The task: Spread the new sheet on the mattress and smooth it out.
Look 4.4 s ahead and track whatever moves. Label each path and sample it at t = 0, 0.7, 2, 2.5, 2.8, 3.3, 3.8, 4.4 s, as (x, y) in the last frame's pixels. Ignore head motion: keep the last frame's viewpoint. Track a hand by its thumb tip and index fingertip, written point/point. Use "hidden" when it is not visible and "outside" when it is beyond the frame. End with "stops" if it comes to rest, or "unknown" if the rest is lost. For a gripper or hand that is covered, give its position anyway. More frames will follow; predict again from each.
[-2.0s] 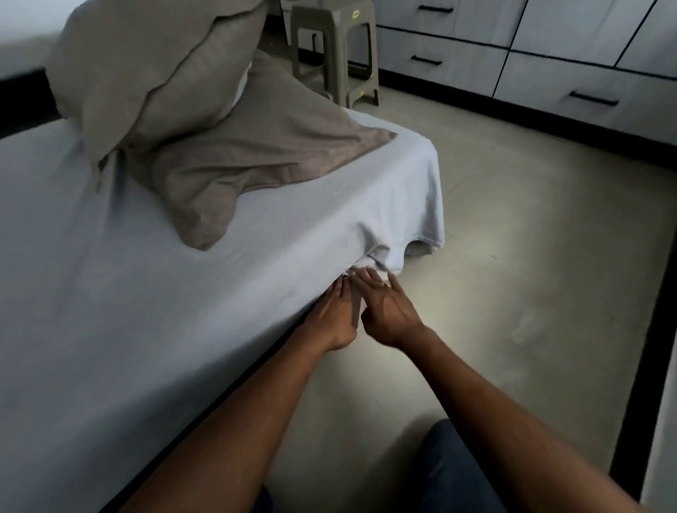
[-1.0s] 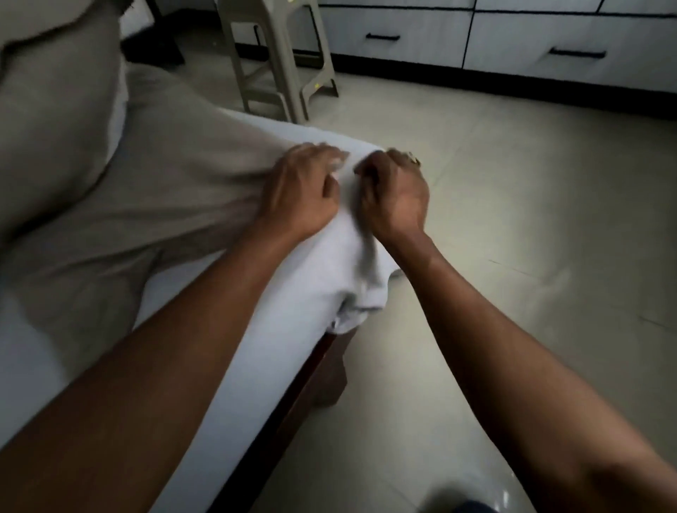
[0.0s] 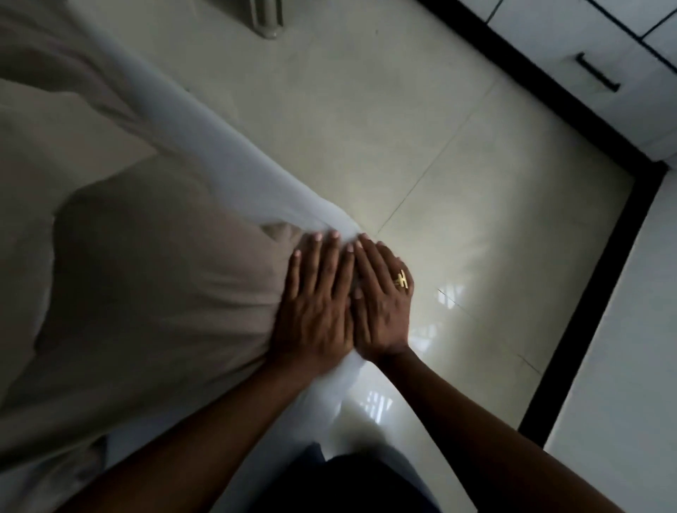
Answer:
light grey bed sheet: (249, 180) (236, 455) outside outside outside outside (246, 484) outside
left hand: (350, 291)/(342, 243) (340, 289)/(337, 244) (334, 433)/(324, 392) (349, 408)/(334, 372) (359, 400)/(342, 366) (370, 370)/(353, 336) (390, 340)/(374, 301) (428, 351)/(434, 330)
right hand: (359, 285)/(361, 245) (353, 283)/(355, 248) (350, 413)/(324, 384) (358, 398)/(339, 361) (352, 357)/(343, 329) (382, 341)/(362, 303) (393, 326)/(379, 290) (428, 278)/(410, 274)

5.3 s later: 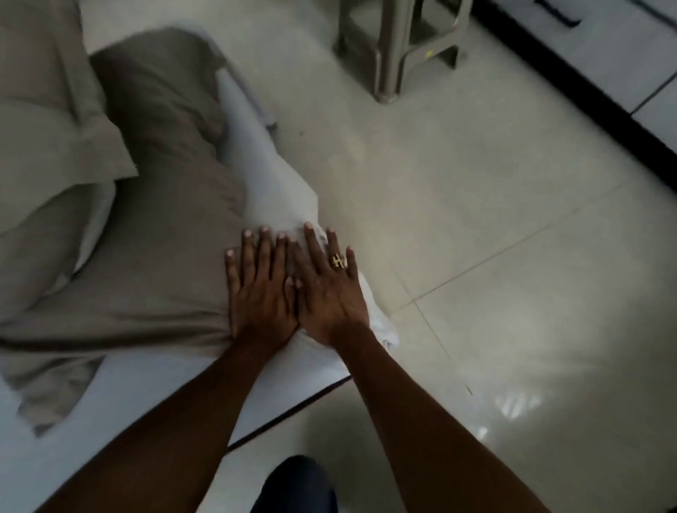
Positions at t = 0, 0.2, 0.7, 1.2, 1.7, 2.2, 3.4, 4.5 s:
light grey bed sheet: (148, 386) (148, 386) (148, 386) (148, 386) (148, 386) (148, 386) (289, 223) (280, 225)
left hand: (289, 275)/(276, 236) (294, 271)/(277, 230) (292, 275)/(267, 237) (331, 328)/(266, 323) (330, 312)/(289, 330) (342, 332)/(304, 338) (390, 298)/(399, 301) (375, 362)/(376, 339)
right hand: (296, 277)/(297, 238) (297, 273)/(298, 233) (318, 290)/(287, 239) (311, 279)/(272, 307) (324, 285)/(289, 293) (329, 298)/(301, 307) (379, 269)/(376, 282) (403, 295)/(395, 285)

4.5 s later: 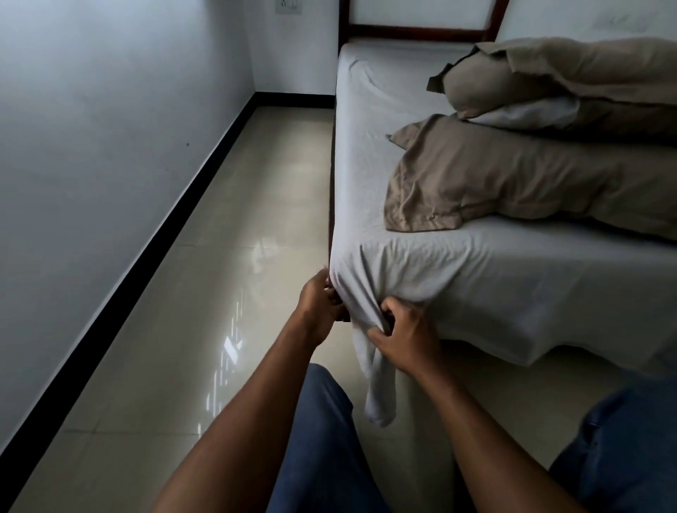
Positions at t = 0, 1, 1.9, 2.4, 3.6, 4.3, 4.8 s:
left hand: (332, 269)/(347, 289) (325, 321)/(335, 323) (365, 317)/(364, 325) (333, 317)/(344, 329) (311, 318)/(342, 290) (335, 318)/(357, 296) (363, 332)/(374, 306)
right hand: (373, 329)/(386, 323) (403, 293)/(402, 287) (410, 284)/(408, 277) (359, 309)/(349, 293) (339, 339)/(349, 291) (360, 343)/(367, 294) (367, 345)/(373, 301)

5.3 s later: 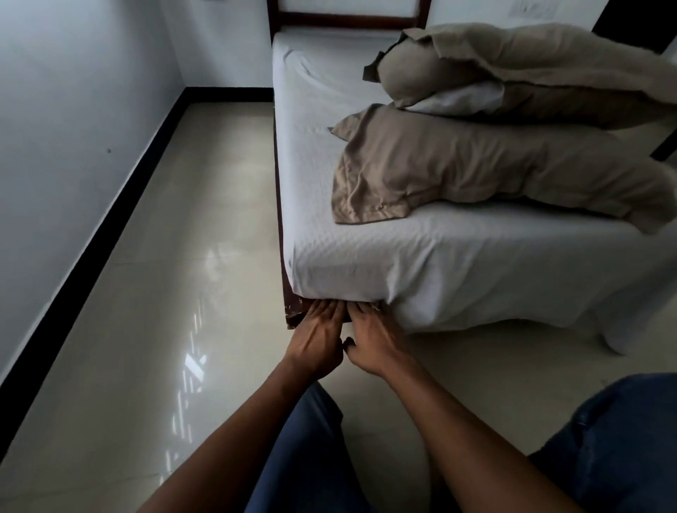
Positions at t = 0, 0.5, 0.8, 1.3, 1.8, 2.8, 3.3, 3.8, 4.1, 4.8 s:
light grey bed sheet: (455, 249) (460, 251) (464, 249) (469, 246) (475, 243) (498, 244) (506, 245) (497, 243) (499, 242) (494, 239)
left hand: (332, 341)/(344, 302) (351, 347)/(354, 303) (385, 333)/(374, 290) (397, 334)/(393, 292) (406, 353)/(407, 308) (471, 334)/(460, 290) (503, 323)/(478, 289) (488, 336)/(489, 297) (507, 321)/(500, 288) (501, 311)/(492, 295)
right hand: (346, 343)/(346, 301) (358, 336)/(364, 295) (393, 333)/(387, 297) (409, 335)/(397, 297) (425, 322)/(420, 291) (494, 328)/(483, 293) (532, 327)/(509, 290) (513, 301)/(503, 284) (526, 322)/(510, 288) (510, 320)/(500, 283)

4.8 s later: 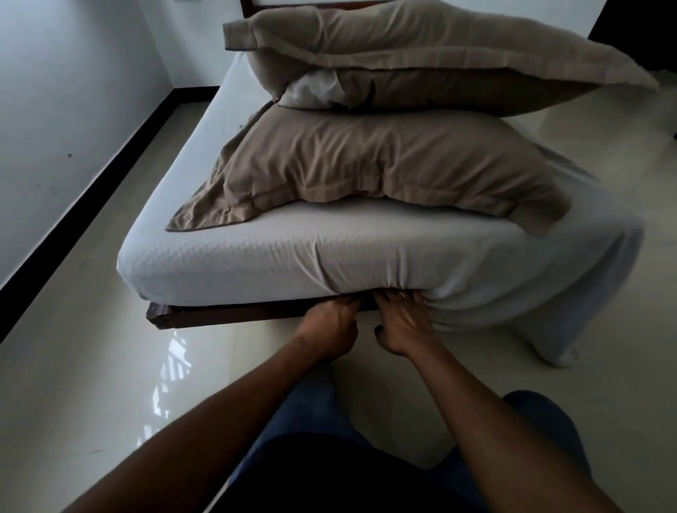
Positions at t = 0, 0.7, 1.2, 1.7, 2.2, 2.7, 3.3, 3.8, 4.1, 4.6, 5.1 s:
light grey bed sheet: (370, 243) (369, 242) (363, 245) (358, 244) (362, 247) (370, 245) (353, 238) (342, 126) stops
left hand: (354, 322)/(357, 303) (310, 324)/(317, 311) (333, 331)/(344, 305) (351, 333)/(352, 308) (430, 329)/(434, 288) (440, 348)/(446, 300) (439, 294)/(451, 233) (439, 321)/(448, 269) (601, 262)/(573, 209) outside/(668, 94) outside
right hand: (376, 331)/(375, 290) (399, 282)/(408, 288) (397, 318)/(392, 298) (417, 312)/(421, 302) (430, 319)/(437, 287) (465, 324)/(471, 295) (439, 305)/(465, 275) (506, 338)/(515, 284) (674, 292)/(646, 228) outside outside

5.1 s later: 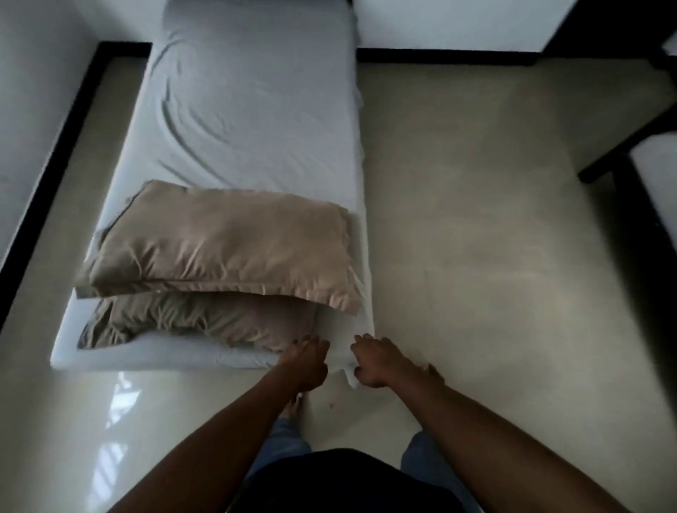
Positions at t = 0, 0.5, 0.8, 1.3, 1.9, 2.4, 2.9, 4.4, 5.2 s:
light grey bed sheet: (254, 143) (254, 143) (254, 143) (356, 279) (357, 310) (353, 321) (349, 313) (333, 321) (334, 319)
left hand: (322, 365)/(323, 346) (413, 398)/(397, 396) (409, 397)/(394, 387) (301, 369)/(301, 371) (308, 373)/(307, 374) (320, 377)/(305, 368) (310, 381)/(306, 370) (304, 383)/(298, 369) (298, 383)/(294, 370)
right hand: (358, 365)/(356, 345) (432, 355)/(410, 344) (413, 364)/(399, 355) (336, 358)/(332, 352) (353, 385)/(337, 372) (349, 396)/(346, 387) (340, 400)/(338, 389) (324, 397)/(309, 368) (313, 397)/(304, 369)

